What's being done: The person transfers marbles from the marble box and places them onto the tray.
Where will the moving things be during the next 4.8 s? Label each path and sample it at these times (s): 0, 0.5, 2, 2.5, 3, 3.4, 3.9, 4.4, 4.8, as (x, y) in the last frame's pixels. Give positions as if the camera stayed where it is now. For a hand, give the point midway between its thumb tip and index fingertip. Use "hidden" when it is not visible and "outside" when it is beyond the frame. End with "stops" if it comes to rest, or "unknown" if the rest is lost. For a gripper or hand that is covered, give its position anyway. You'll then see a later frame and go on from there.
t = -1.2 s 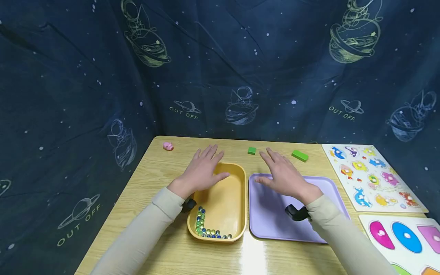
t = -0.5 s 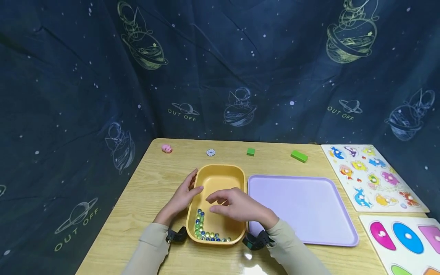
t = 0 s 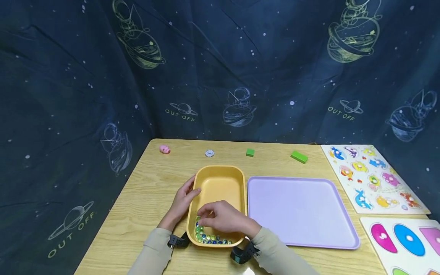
blue glass marble: hidden hidden hidden hidden (214, 214) (241, 183) (255, 178) (252, 182) (250, 184)
right hand: (193, 218) (196, 229) (200, 239) (197, 238) (207, 214) (233, 184) (248, 177) (245, 182) (244, 181)

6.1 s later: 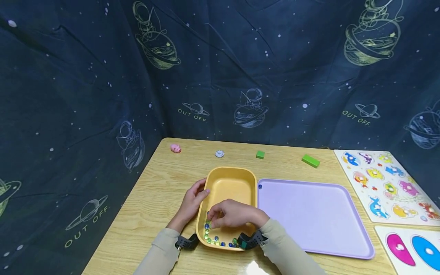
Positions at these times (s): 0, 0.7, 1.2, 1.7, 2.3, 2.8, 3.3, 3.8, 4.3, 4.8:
green glass marble: hidden hidden hidden (233, 205) (271, 182) (270, 185) (261, 191) stops
right hand: (204, 222) (206, 240) (206, 240) (225, 203) (262, 179) (264, 186) (263, 183) (240, 184) (210, 216) (205, 226)

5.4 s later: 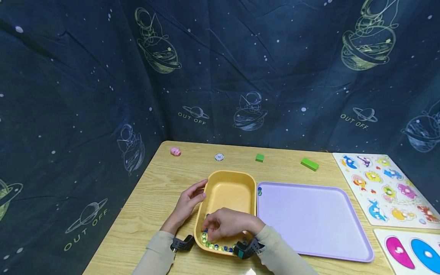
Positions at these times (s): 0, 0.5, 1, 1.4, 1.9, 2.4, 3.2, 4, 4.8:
green glass marble: hidden hidden hidden (227, 196) (260, 184) (268, 188) (262, 197) stops
right hand: (200, 234) (204, 245) (204, 227) (222, 199) (253, 183) (262, 188) (266, 187) (220, 195) (201, 231)

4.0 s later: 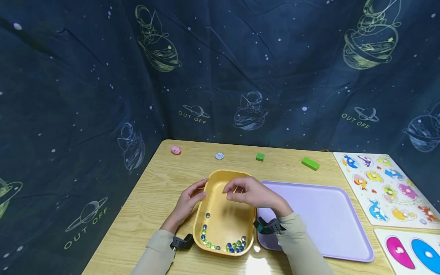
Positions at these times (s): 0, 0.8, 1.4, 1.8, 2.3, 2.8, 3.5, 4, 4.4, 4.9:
green glass marble: hidden hidden hidden hidden hidden (219, 218) (259, 184) (275, 188) (274, 188) (263, 202)
right hand: (220, 195) (201, 231) (206, 244) (210, 247) (206, 242) (213, 217) (252, 183) (267, 185) (267, 187) (260, 181)

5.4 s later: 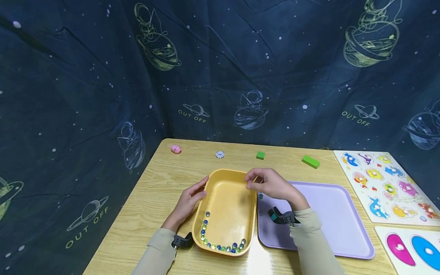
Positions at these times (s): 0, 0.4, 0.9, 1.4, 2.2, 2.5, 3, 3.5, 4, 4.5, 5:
blue glass marble: hidden hidden hidden hidden hidden hidden hidden (228, 203) (262, 184) (270, 189) (270, 189)
right hand: (239, 184) (211, 198) (201, 216) (198, 233) (205, 245) (207, 246) (203, 235) (222, 202) (254, 183) (262, 187) (263, 188)

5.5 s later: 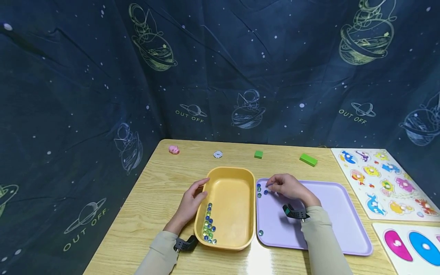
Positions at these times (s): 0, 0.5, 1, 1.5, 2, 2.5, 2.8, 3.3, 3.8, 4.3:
blue glass marble: hidden hidden hidden hidden hidden hidden (212, 229) (222, 200) (257, 175) (268, 181)
right hand: (261, 185) (239, 184) (208, 208) (205, 221) (205, 233) (208, 238) (204, 230) (215, 201) (247, 176) (259, 180)

